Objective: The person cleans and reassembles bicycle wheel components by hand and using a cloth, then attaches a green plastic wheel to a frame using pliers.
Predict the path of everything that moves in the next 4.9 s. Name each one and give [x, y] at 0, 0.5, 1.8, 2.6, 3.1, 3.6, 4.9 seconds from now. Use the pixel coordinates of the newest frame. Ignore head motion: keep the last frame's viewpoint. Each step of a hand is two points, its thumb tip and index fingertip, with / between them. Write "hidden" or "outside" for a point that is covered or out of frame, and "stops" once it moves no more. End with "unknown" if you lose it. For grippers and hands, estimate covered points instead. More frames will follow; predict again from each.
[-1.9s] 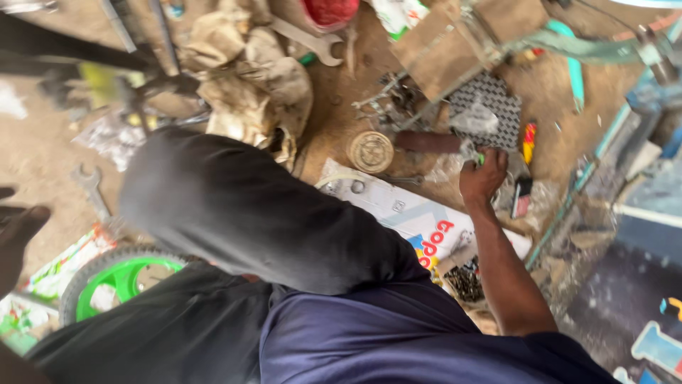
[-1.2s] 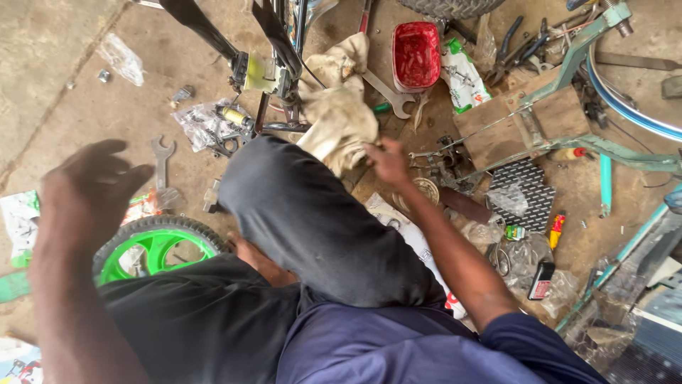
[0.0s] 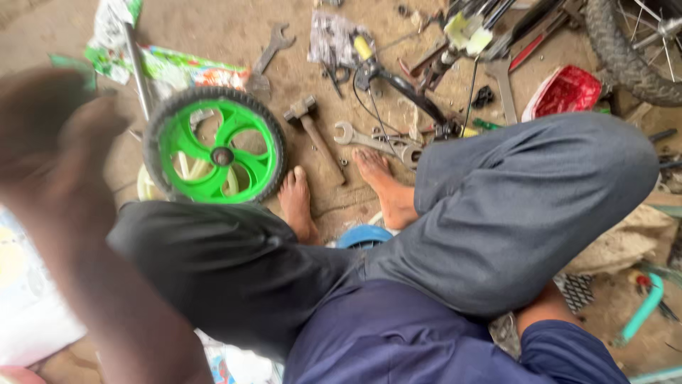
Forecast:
metal pliers: hidden hidden [373, 63] [386, 39] [381, 36] [379, 33] [381, 40]
black bicycle frame: [485, 16] [485, 16] outside outside outside outside outside
left hand: [147, 110]/[121, 88] [297, 79]/[280, 55] [362, 103]/[364, 92] [374, 90]/[372, 53] [363, 90]/[366, 51] [361, 86]/[365, 45] [355, 85]/[351, 54]
right hand: [452, 179]/[455, 168] [491, 187]/[496, 179] [480, 72]/[506, 56] [462, 51]/[503, 4] [460, 49]/[489, 6] [459, 48]/outside [472, 53]/[496, 1]

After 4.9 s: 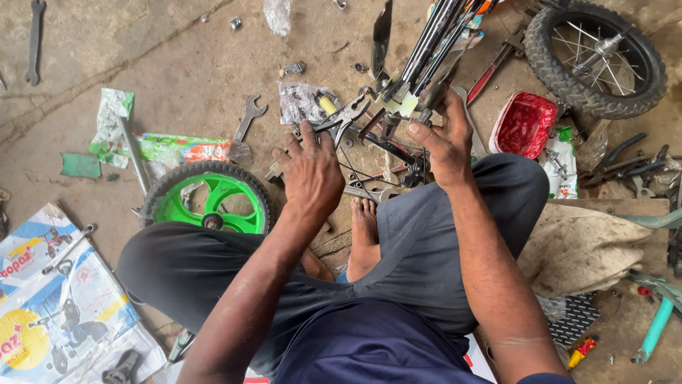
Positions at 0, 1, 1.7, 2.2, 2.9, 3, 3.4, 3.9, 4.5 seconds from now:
metal pliers: [343, 118] [346, 128] [345, 113] [350, 123] [343, 115] [345, 114] [346, 114] [351, 132] [303, 179]
left hand: [325, 157]/[320, 132] [342, 155]/[346, 158] [329, 157]/[319, 129] [342, 145]/[349, 158] [333, 156]/[322, 129] [331, 157]/[321, 129] [330, 158]/[323, 127] [335, 151]/[349, 168] [365, 99]/[362, 96]

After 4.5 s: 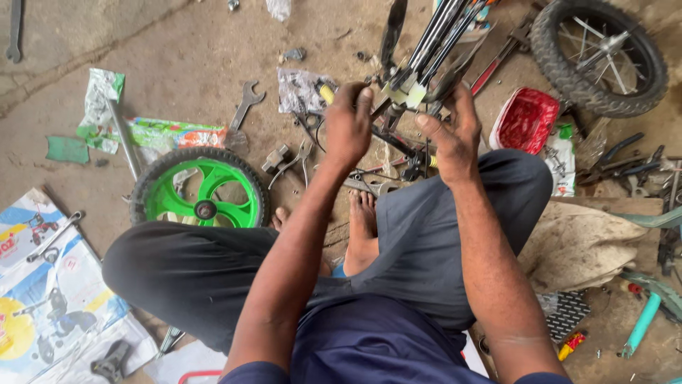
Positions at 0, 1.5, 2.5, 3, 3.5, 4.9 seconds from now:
green plastic wheel with tire: [201, 204] [201, 204] [194, 220] [177, 229] [151, 242] [388, 183]
left hand: [364, 89]/[361, 86] [409, 65]/[396, 47] [274, 205]/[247, 209] [243, 208]/[222, 213] [212, 257]/[224, 225] [429, 130]/[403, 131]
right hand: [420, 120]/[437, 77] [420, 111]/[447, 85] [541, 99]/[517, 84] [516, 122]/[514, 119] [312, 178]/[314, 151] [483, 131]/[488, 123]

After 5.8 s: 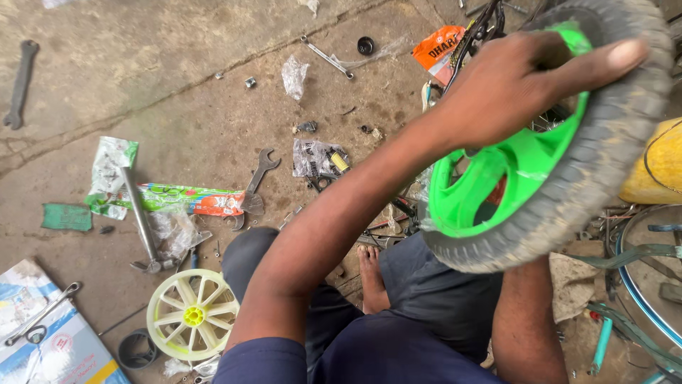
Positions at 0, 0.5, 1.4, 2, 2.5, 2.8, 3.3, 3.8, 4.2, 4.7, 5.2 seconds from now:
green plastic wheel with tire: [543, 149] [564, 180] [522, 160] [547, 160] outside [521, 115] [216, 183] [280, 241] stops
black bicycle frame: [469, 53] [469, 53] [469, 53] [469, 53] [520, 84] [488, 98] [497, 104] [496, 110] [491, 91] [479, 99] [483, 110]
left hand: [605, 73]/[570, 94] [488, 150]/[495, 144] [465, 122]/[474, 131] [457, 107]/[454, 113] [614, 225]/[623, 101] [352, 170]/[254, 61] [217, 181]/[204, 160] [314, 143]/[302, 126] [456, 67]/[454, 62] [449, 50]/[440, 57] unknown
right hand: [546, 172]/[544, 166] [530, 182]/[527, 177] [535, 190]/[527, 183] [554, 179]/[512, 165] [553, 159]/[511, 153] [539, 157]/[510, 156] [566, 177]/[522, 166] [538, 177]/[521, 175] [490, 145]/[486, 151] [510, 112]/[491, 142] [491, 116]/[473, 140]

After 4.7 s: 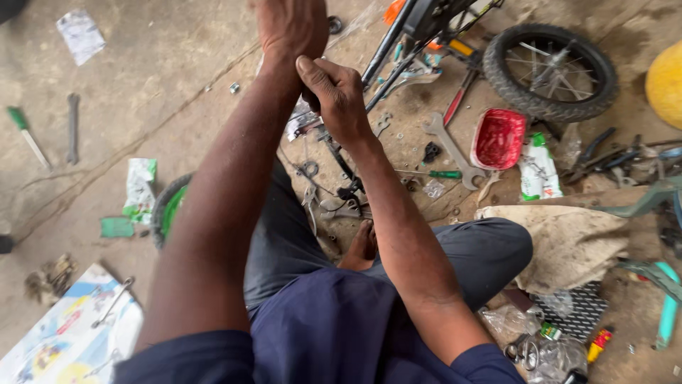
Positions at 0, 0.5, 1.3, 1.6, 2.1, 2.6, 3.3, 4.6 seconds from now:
green plastic wheel with tire: [174, 213] [174, 213] [174, 213] [174, 213] [174, 213] [174, 213] [211, 248] [110, 195]
black bicycle frame: [386, 62] [385, 70] [364, 65] [369, 64] [388, 56] [370, 84] [386, 86] [400, 31]
right hand: [305, 66]/[311, 101] [298, 75]/[303, 104] [275, 96]/[286, 114] [282, 99]/[291, 116] [346, 78]/[329, 100] [426, 108]/[395, 121] [401, 135]/[398, 138] [243, 224]/[239, 198]

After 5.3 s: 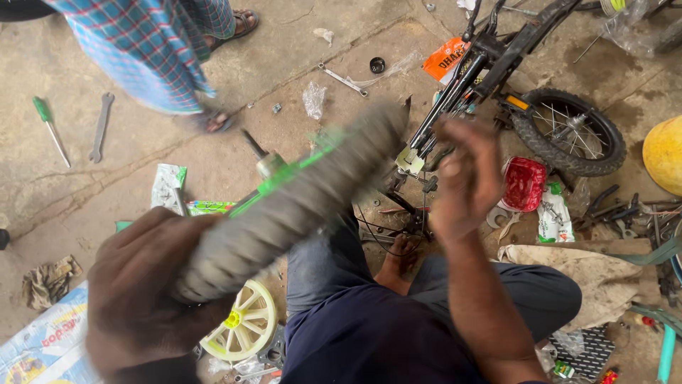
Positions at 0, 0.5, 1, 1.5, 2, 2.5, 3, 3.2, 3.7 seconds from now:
green plastic wheel with tire: [290, 203] [315, 210] [321, 196] [403, 136] [434, 109] [459, 111] [497, 135] [497, 138] [495, 141]
left hand: [235, 277]/[215, 216] [289, 203]/[295, 174] [287, 205]/[285, 191] [365, 132]/[371, 120] [398, 109]/[400, 98] [397, 93]/[410, 94] [416, 102]/[428, 103] [432, 86]/[439, 108] [450, 83]/[443, 113]
right hand: [436, 161]/[433, 137] [339, 224]/[330, 182] [353, 214]/[354, 186] [457, 170]/[468, 160] [477, 143]/[474, 136] [482, 156]/[484, 152] [475, 186]/[489, 169] [481, 190]/[494, 171] [479, 190]/[501, 169]

